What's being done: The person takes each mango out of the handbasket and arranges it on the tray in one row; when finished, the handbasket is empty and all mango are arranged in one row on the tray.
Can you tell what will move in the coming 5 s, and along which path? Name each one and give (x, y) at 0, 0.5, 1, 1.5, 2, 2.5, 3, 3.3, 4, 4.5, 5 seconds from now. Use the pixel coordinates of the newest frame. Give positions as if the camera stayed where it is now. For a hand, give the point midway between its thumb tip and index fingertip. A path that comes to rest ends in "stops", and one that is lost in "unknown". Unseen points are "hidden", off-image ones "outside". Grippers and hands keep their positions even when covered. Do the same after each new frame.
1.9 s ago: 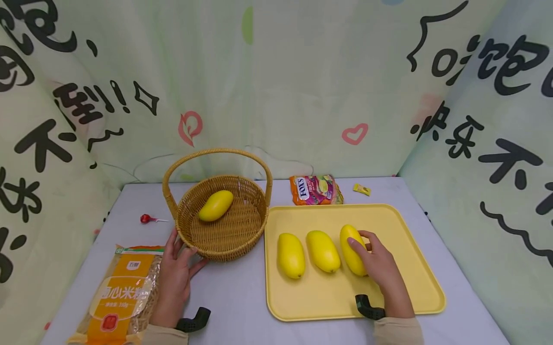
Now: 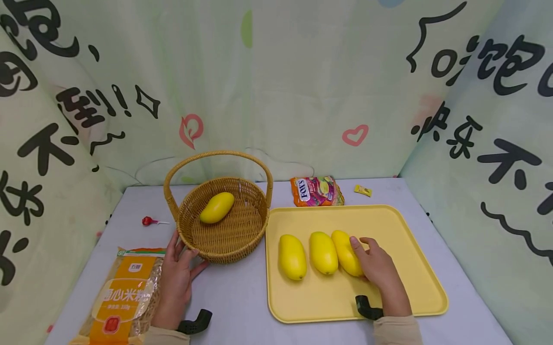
right hand: (361, 237) (365, 236) (365, 232) (349, 233) (297, 231) (245, 219) (220, 217) (220, 216) unknown

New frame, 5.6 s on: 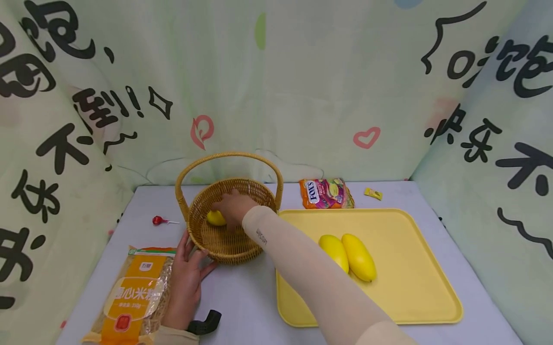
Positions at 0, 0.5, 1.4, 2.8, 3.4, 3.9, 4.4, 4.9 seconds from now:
yellow mango: (221, 214) (225, 223) (232, 228) (242, 219) (260, 228) (290, 246) (332, 251) (359, 253)
right hand: (229, 220) (232, 223) (235, 227) (240, 217) (260, 226) (288, 242) (328, 242) (354, 242)

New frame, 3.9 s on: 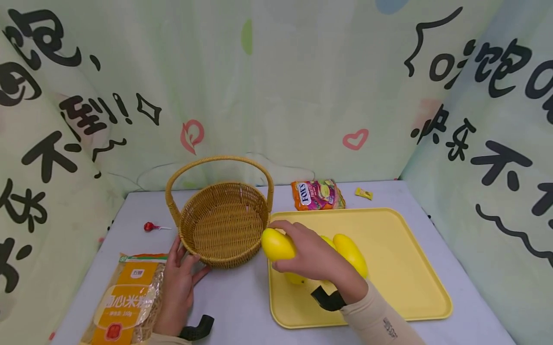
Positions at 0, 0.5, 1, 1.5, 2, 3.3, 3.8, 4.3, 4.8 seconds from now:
yellow mango: (281, 247) (322, 251) (349, 252) (379, 254) (398, 252) (384, 248) (380, 250) (378, 253) (377, 254)
right hand: (279, 243) (318, 242) (344, 241) (374, 237) (396, 234) (382, 236) (379, 237) stops

